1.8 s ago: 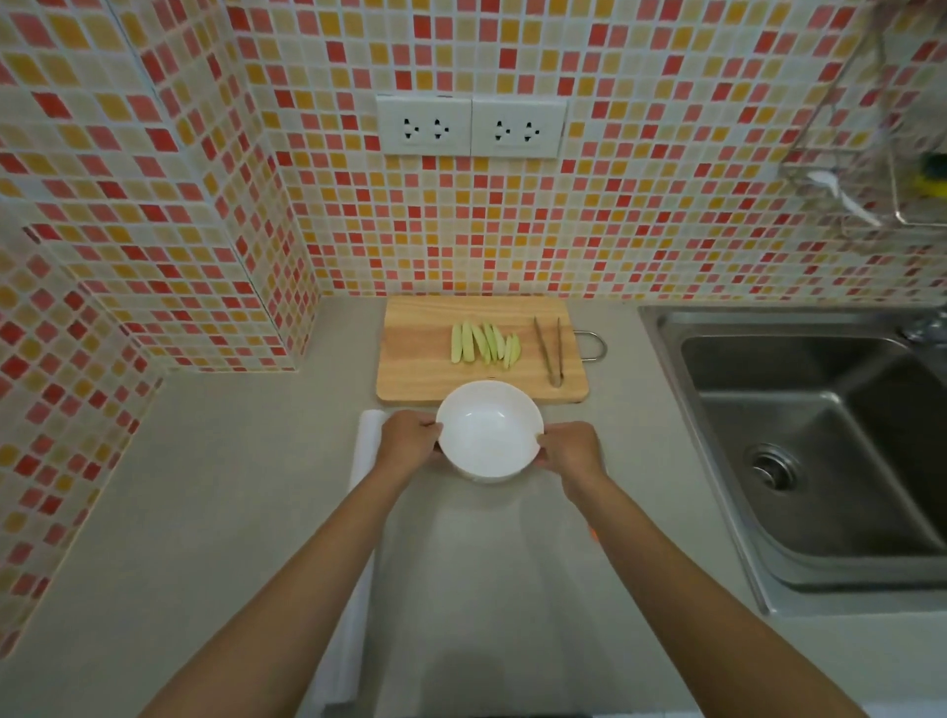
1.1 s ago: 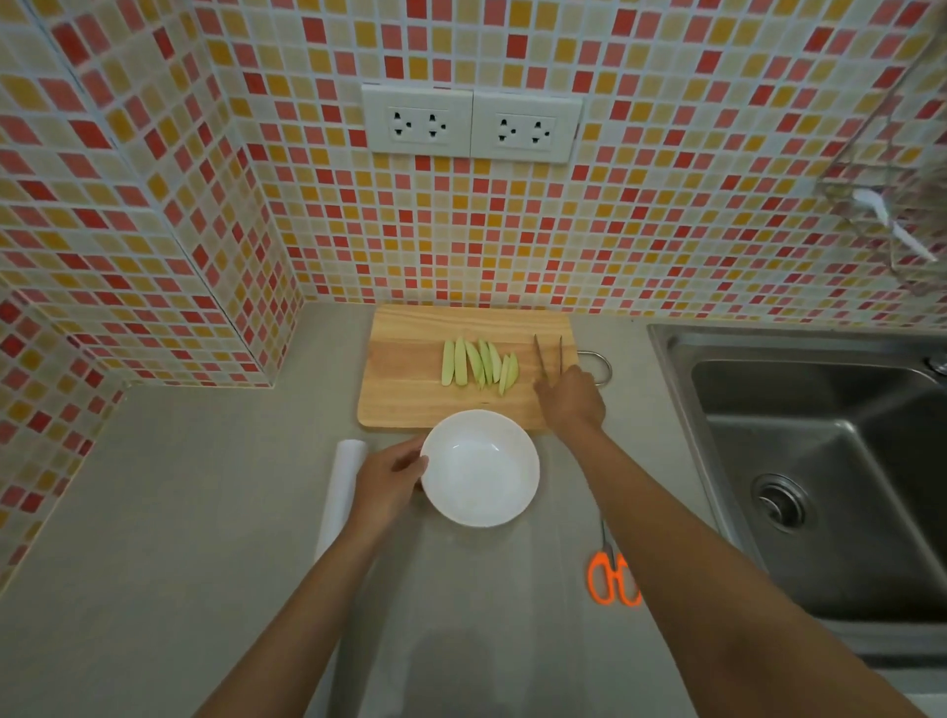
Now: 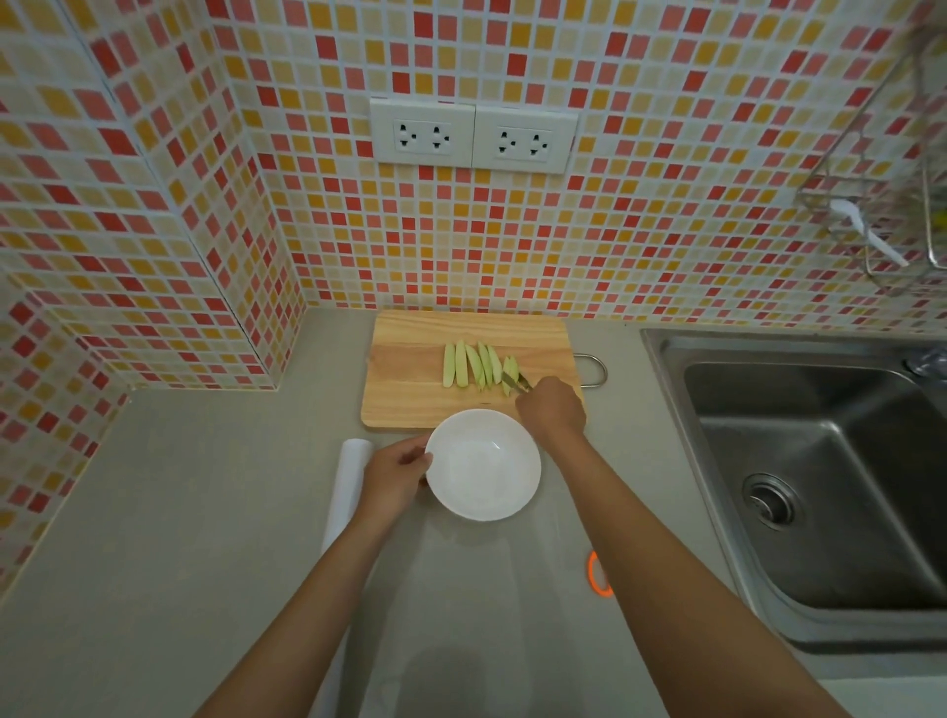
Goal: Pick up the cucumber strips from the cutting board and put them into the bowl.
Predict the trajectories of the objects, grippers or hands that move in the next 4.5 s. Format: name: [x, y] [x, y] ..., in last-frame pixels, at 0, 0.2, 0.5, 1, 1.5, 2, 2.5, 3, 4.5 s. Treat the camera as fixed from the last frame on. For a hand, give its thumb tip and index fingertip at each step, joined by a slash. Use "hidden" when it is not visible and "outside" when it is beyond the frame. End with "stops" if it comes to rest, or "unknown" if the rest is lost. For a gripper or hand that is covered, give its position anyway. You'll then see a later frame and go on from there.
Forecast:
metal tongs: [522, 386] [525, 385] [523, 384] [511, 468] [511, 376] [509, 373] [513, 419] [498, 368] [493, 372]
pair of cucumber strips: [511, 373] [511, 372] [511, 371] [485, 452] stops
cucumber strip: [494, 364] [494, 364] [494, 364] [494, 364] [494, 364] [492, 363] [492, 466] stops
cucumber strip: [485, 364] [485, 364] [485, 364] [485, 364] [485, 364] [485, 364] [485, 364] [487, 362] [476, 477]
right hand: [531, 402]/[530, 409] [534, 407]/[529, 411] [538, 406]/[532, 416] [532, 485]/[546, 508] [521, 391]/[517, 399] [523, 393]/[517, 406] [522, 437]/[526, 463] [508, 386]/[498, 390] [509, 391]/[503, 398]

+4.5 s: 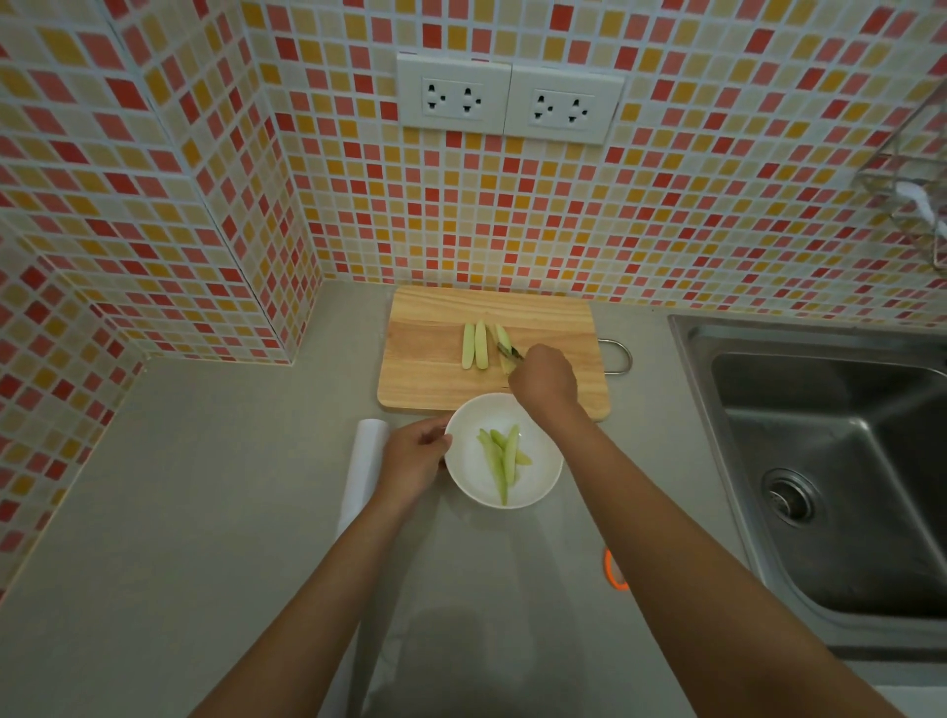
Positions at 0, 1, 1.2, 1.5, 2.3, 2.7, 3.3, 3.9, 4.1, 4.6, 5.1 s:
metal tongs: [516, 357] [496, 351] [493, 345] [504, 349] [528, 448] [507, 378] [493, 347] [508, 475] [506, 470] [563, 340] [565, 341]
cucumber strip: [503, 343] [500, 457] stops
cucumber strip: [481, 345] [481, 345] [486, 342] [493, 344] [506, 429] [468, 478] stops
cucumber strip: [468, 345] [468, 345] [468, 345] [468, 345] [468, 345] [468, 345] [484, 343] [483, 456] [476, 474] stops
right hand: [532, 377]/[526, 384] [504, 369]/[503, 377] [498, 365]/[491, 372] [514, 370]/[505, 374] [538, 462]/[543, 492] [512, 390]/[514, 411] [505, 365]/[502, 378] [510, 483]/[517, 495] [509, 477]/[517, 490] [564, 358]/[571, 360] [549, 361]/[572, 360]

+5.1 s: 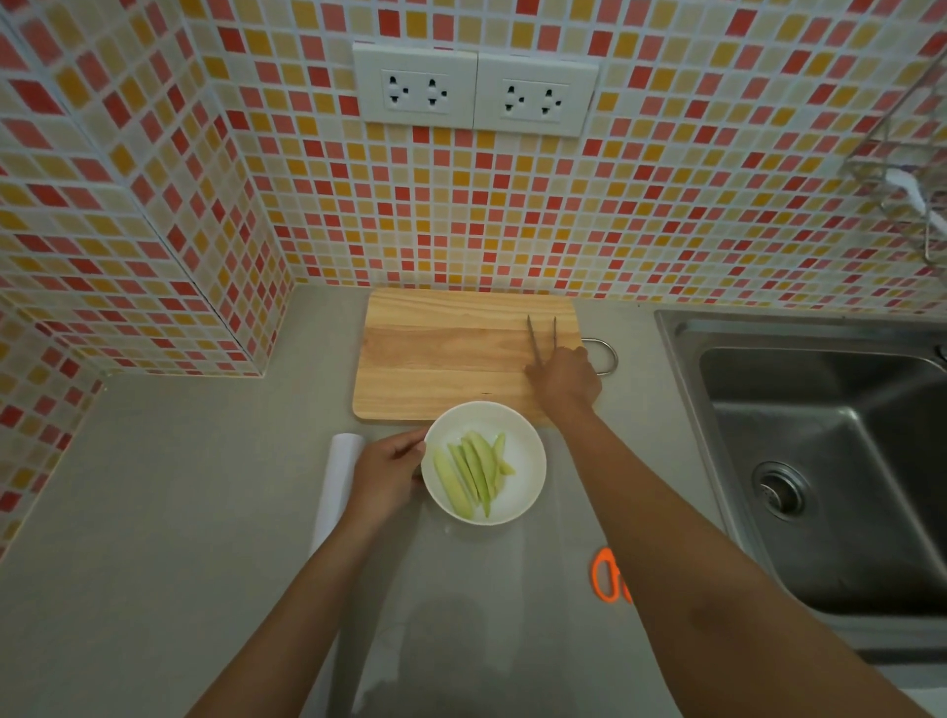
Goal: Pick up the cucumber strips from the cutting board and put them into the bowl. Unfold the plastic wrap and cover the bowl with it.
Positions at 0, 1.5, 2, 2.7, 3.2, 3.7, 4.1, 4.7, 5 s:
white bowl: [482, 463] [487, 572] [492, 589] stops
metal tongs: [545, 346] [556, 397] stops
roll of plastic wrap: [323, 564] [323, 564] [329, 572] [408, 580] [436, 586] [423, 591] [430, 579] [432, 584] [424, 581]
left hand: [426, 442]/[444, 425] [416, 526]/[431, 523] [336, 543]/[314, 556] [404, 553]/[423, 564] [436, 565]/[439, 535] [422, 570]/[420, 537] [429, 570]/[426, 530] [426, 571]/[436, 537] [419, 565]/[433, 537]
right hand: [532, 364]/[556, 361] [552, 537]/[542, 572] [554, 530]/[544, 529] [480, 408]/[463, 446] [511, 424]/[492, 456] [489, 416]/[470, 452] [481, 426]/[464, 454] [487, 433]/[481, 463] [494, 434]/[491, 471]

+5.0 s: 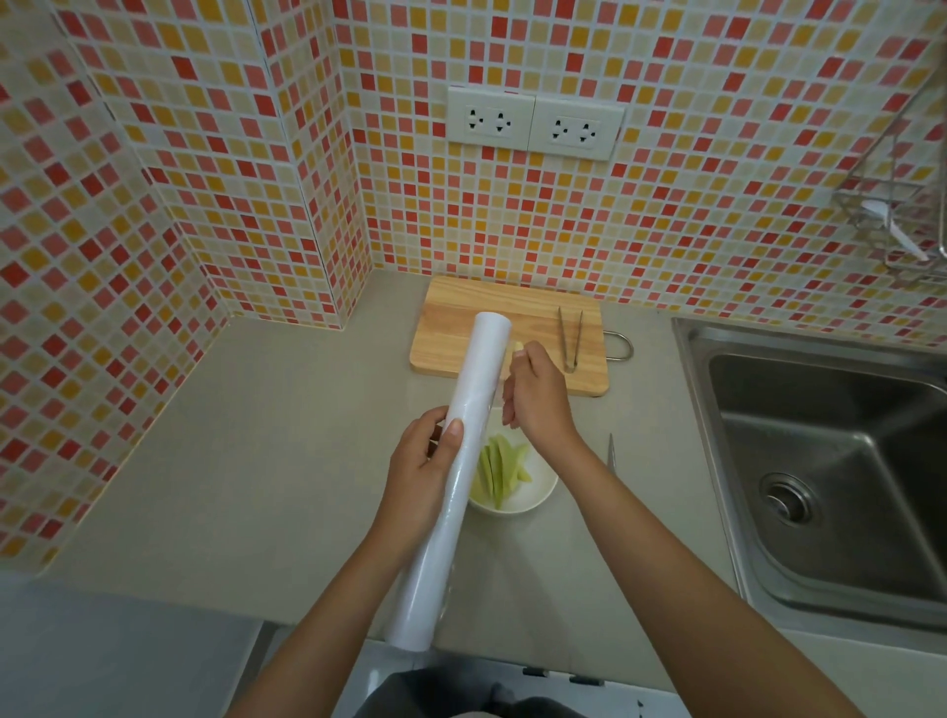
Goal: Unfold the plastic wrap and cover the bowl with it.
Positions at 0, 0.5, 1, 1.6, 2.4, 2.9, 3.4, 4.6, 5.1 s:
left hand: [458, 420]/[468, 413] [462, 417]/[470, 411] [463, 416]/[465, 407] [464, 411]/[472, 415] [454, 416]/[467, 418] [454, 422]/[468, 430] [448, 424]/[462, 428] [448, 417]/[447, 406] [438, 411]/[453, 438]
right hand: [519, 351]/[515, 375] [520, 371]/[510, 389] [517, 381]/[509, 403] [497, 396]/[488, 423] [506, 385]/[499, 404] [501, 368]/[499, 374] [505, 359]/[493, 376] [497, 389]/[488, 403] [517, 387]/[505, 394]

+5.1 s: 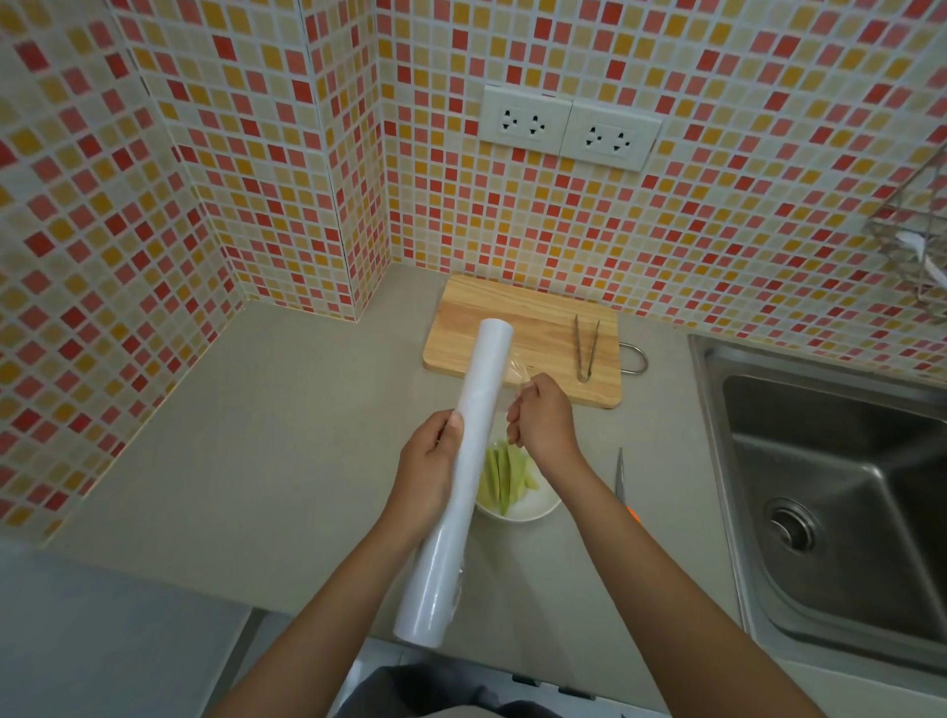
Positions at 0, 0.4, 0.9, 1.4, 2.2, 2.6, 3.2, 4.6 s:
roll of plastic wrap: [462, 474] [472, 471] [477, 458] [467, 413] [456, 383] [458, 382] [451, 388] [466, 385]
left hand: [454, 413]/[467, 442] [466, 415]/[482, 428] [472, 399]/[487, 412] [454, 358]/[468, 380] [441, 331]/[452, 350] [439, 330]/[450, 354] [435, 335]/[447, 355] [449, 334]/[460, 355]
right hand: [533, 394]/[521, 401] [522, 393]/[515, 409] [512, 390]/[510, 420] [477, 429]/[491, 469] [476, 445]/[478, 481] [503, 444]/[504, 480] [530, 416]/[527, 449] [507, 442]/[486, 418]

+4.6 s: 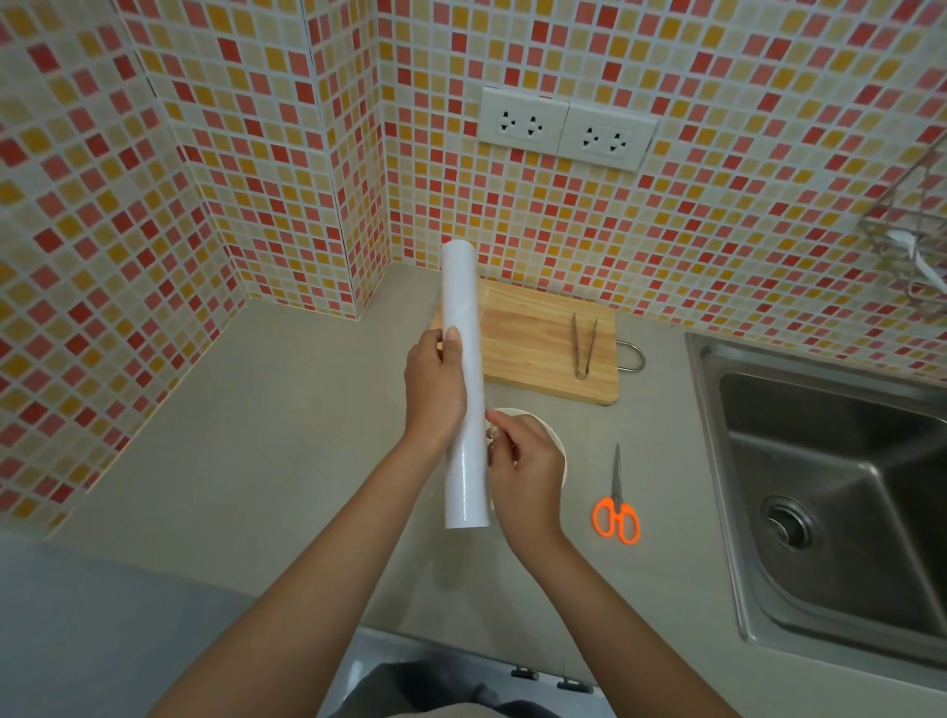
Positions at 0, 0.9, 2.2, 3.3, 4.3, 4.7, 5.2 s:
roll of plastic wrap: [465, 379] [462, 393] [487, 429] [473, 436] [453, 432] [443, 437] [430, 449]
left hand: [448, 329]/[458, 350] [446, 339]/[458, 360] [510, 382]/[499, 392] [497, 396]/[495, 397] [483, 395]/[475, 404] [468, 399]/[459, 404] [443, 404]/[445, 408]
right hand: [505, 435]/[484, 411] [501, 421]/[492, 425] [543, 386]/[535, 399] [606, 415]/[596, 427] [623, 434]/[613, 445] [622, 435]/[612, 443] [611, 440]/[602, 452]

